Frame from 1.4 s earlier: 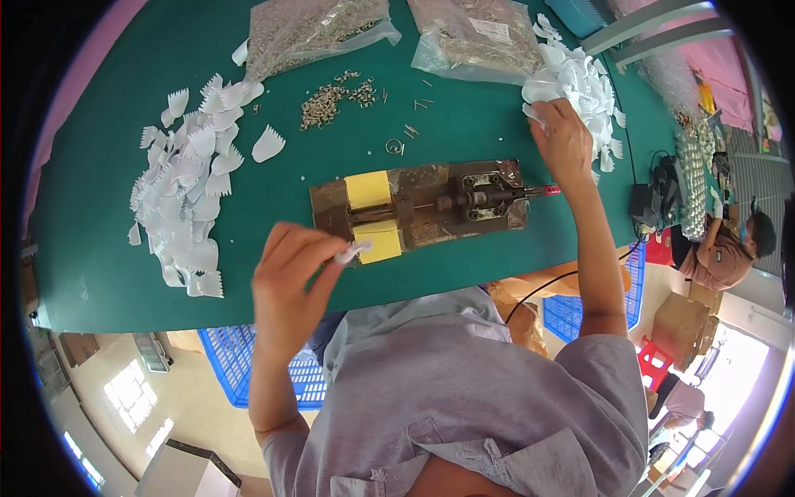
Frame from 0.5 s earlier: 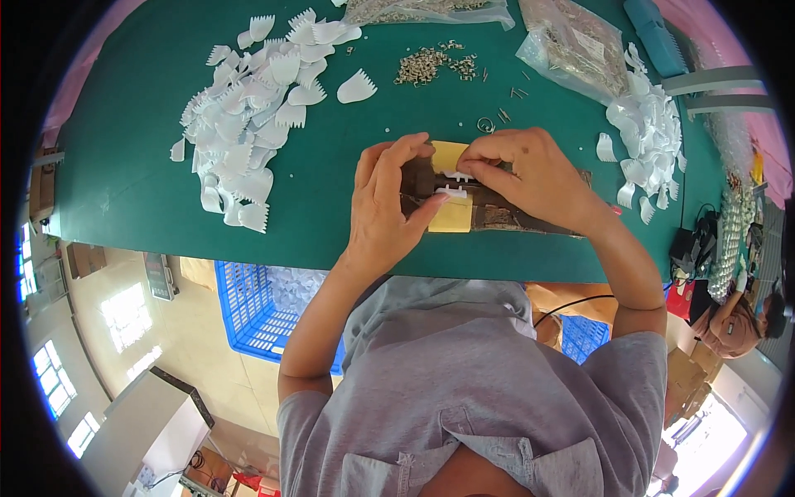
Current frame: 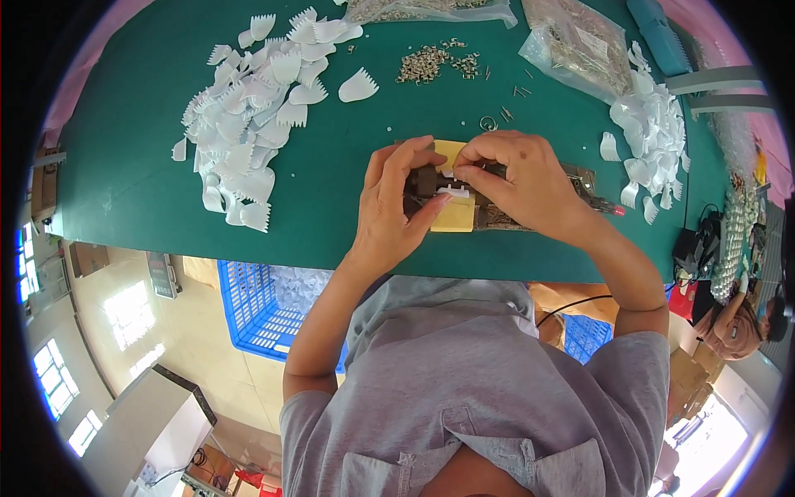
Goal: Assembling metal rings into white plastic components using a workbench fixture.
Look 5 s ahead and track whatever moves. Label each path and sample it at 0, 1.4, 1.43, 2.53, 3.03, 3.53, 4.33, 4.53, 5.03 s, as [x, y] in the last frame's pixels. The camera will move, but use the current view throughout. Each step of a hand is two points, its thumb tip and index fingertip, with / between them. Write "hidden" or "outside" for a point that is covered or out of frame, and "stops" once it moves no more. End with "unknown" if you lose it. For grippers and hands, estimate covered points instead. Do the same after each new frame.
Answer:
left hand: [440, 197]/[430, 138] [445, 198]/[450, 162] [445, 198]/[450, 162] unknown
right hand: [461, 173]/[463, 168] [492, 172]/[496, 159] [487, 180]/[489, 167] [482, 83]/[479, 78] [482, 95]/[485, 91] [482, 84]/[481, 78] [454, 92]/[460, 89] stops

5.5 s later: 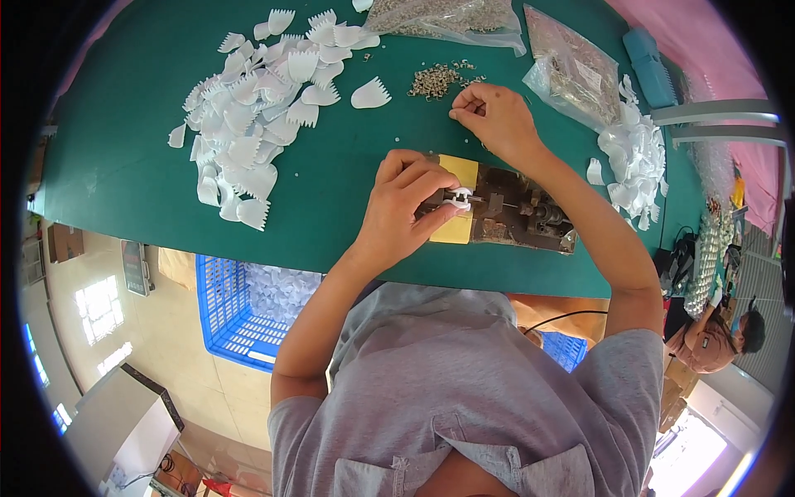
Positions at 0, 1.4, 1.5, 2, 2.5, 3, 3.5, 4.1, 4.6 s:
white toothed plastic clip half: [458, 204] [460, 205] [460, 205] [455, 204] [455, 205] [451, 207] [447, 206] [456, 205] [442, 203]
white toothed plastic clip half: [461, 191] [455, 193] [455, 193] [455, 193] [457, 193] [453, 196] [450, 195] [457, 196] [444, 193]
red-tipped fixture lever: [585, 220] [585, 220] [585, 220] [585, 220] [585, 220] hidden hidden [588, 227] [603, 215]
small metal ring spring: [451, 114] [459, 195] [459, 196] [457, 196] [457, 199] [452, 202] [449, 201] hidden hidden
right hand: [452, 114]/[461, 113] [467, 196]/[471, 194] [467, 197]/[472, 195] [465, 201]/[473, 201] [500, 180]/[502, 175] [555, 201]/[557, 193] [516, 146]/[520, 142] [598, 208]/[593, 213] [602, 186]/[587, 197]

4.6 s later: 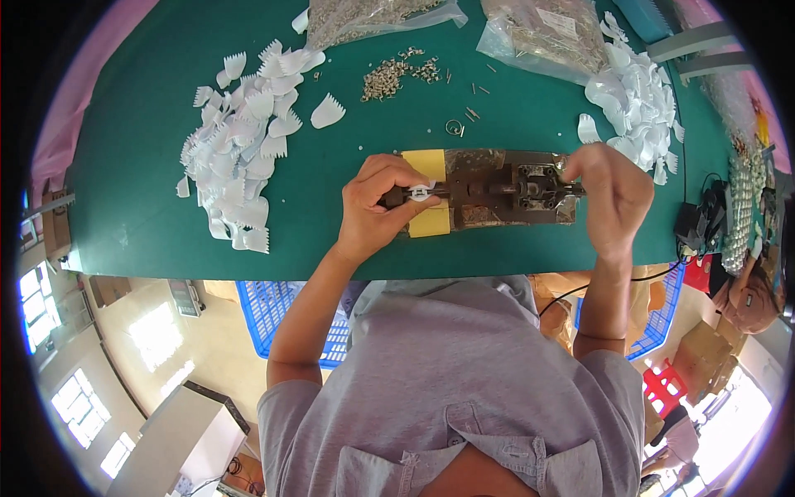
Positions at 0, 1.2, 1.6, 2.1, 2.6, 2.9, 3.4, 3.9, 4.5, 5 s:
white toothed plastic clip half: [327, 112] [328, 111] [324, 108] [375, 153] [424, 200] [422, 196] [428, 196] stops
white toothed plastic clip half: [588, 128] [588, 128] [585, 128] [438, 160] [424, 185] [425, 183] [430, 184] stops
red-tipped fixture lever: [576, 190] [617, 196] [583, 191] stops
thin metal pin: hidden hidden hidden hidden hidden hidden [490, 88] [437, 189] [433, 185] [447, 190]
left hand: [436, 201]/[423, 186] [312, 139]/[318, 112] [308, 120]/[315, 105] [417, 231]/[431, 207] [417, 200]/[415, 146] [421, 201]/[423, 173] [426, 203]/[422, 180] [426, 206]/[425, 181] [424, 207]/[420, 180] [428, 208]/[418, 185]
right hand: [579, 152]/[568, 166] [654, 158]/[629, 171] [584, 130]/[584, 110] [448, 159]/[439, 153] [444, 197]/[442, 185] [442, 198]/[446, 192] [493, 91]/[501, 90] [449, 187]/[449, 178] [441, 180]/[444, 171] [476, 95]/[476, 93]

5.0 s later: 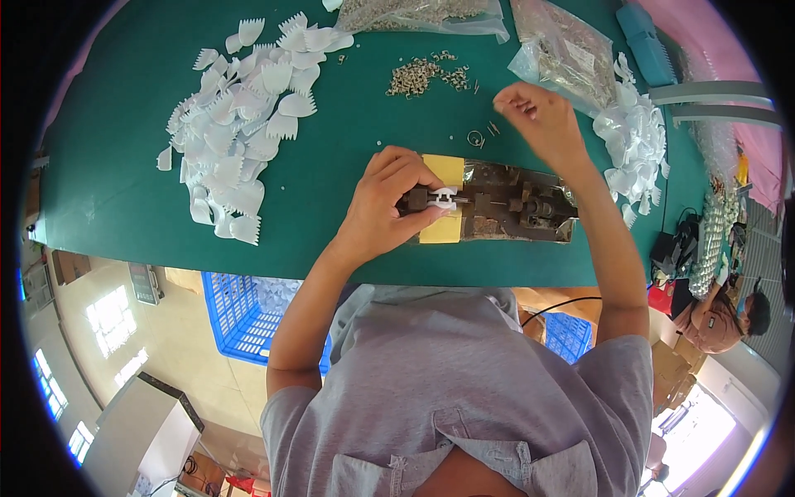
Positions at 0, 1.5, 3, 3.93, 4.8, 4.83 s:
small metal ring spring: hidden [454, 80] [455, 69] [442, 196] [445, 200] [447, 200]
right hand: [496, 110]/[496, 108] [462, 85]/[462, 77] [461, 76]/[465, 70] [450, 200]/[457, 193] [568, 159]/[565, 151] [579, 168]/[576, 161]

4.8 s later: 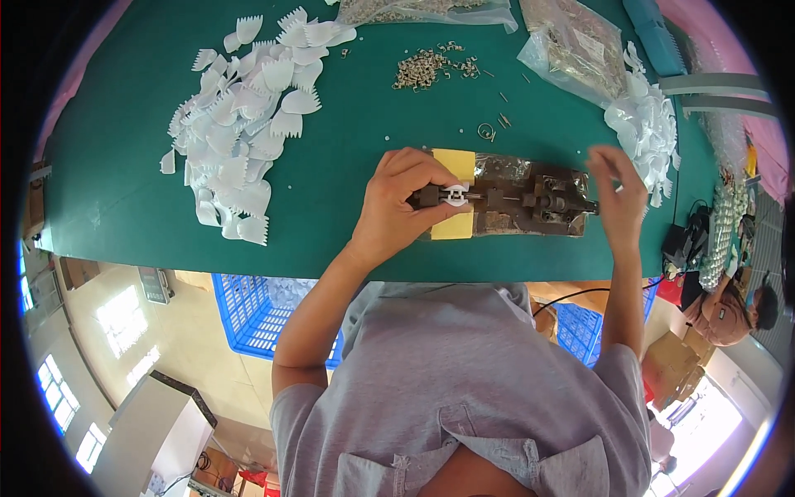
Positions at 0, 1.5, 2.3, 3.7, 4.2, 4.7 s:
white toothed plastic clip half: hidden hidden [425, 225] [454, 209] stops
red-tipped fixture lever: [591, 207] [626, 211] hidden [600, 207] stops
left hand: [452, 204]/[452, 185] [290, 204]/[283, 187] [407, 235]/[415, 221] [443, 209]/[448, 201] stops
right hand: [590, 159]/[587, 152] [669, 182]/[649, 183] [492, 158]/[492, 153] [474, 88]/[479, 83] [527, 74]/[524, 68] [619, 181]/[622, 172]

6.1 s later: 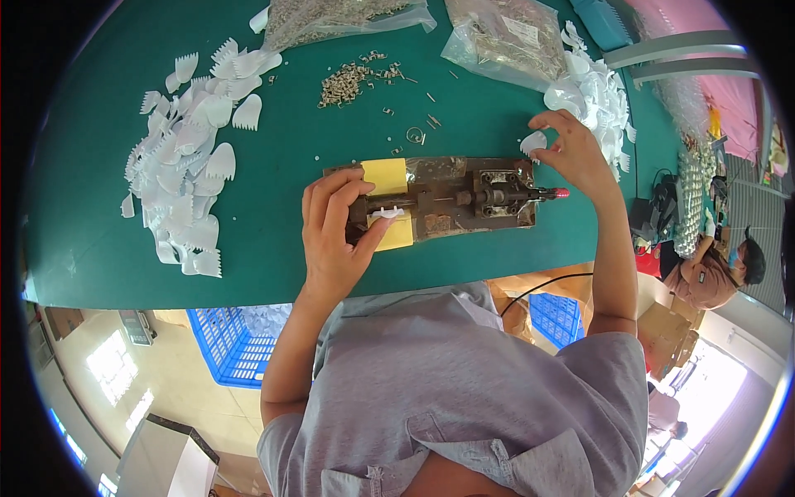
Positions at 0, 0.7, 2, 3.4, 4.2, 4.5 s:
white toothed plastic clip half: [534, 144] [381, 187] [392, 195] stops
left hand: [381, 218]/[366, 186] [389, 216]/[366, 170] [385, 218]/[378, 192] stops
right hand: [535, 149]/[532, 127] [397, 197]/[383, 184] [416, 219]/[416, 215] [428, 169]/[417, 158] [439, 184]/[437, 162] [434, 125]/[428, 118]

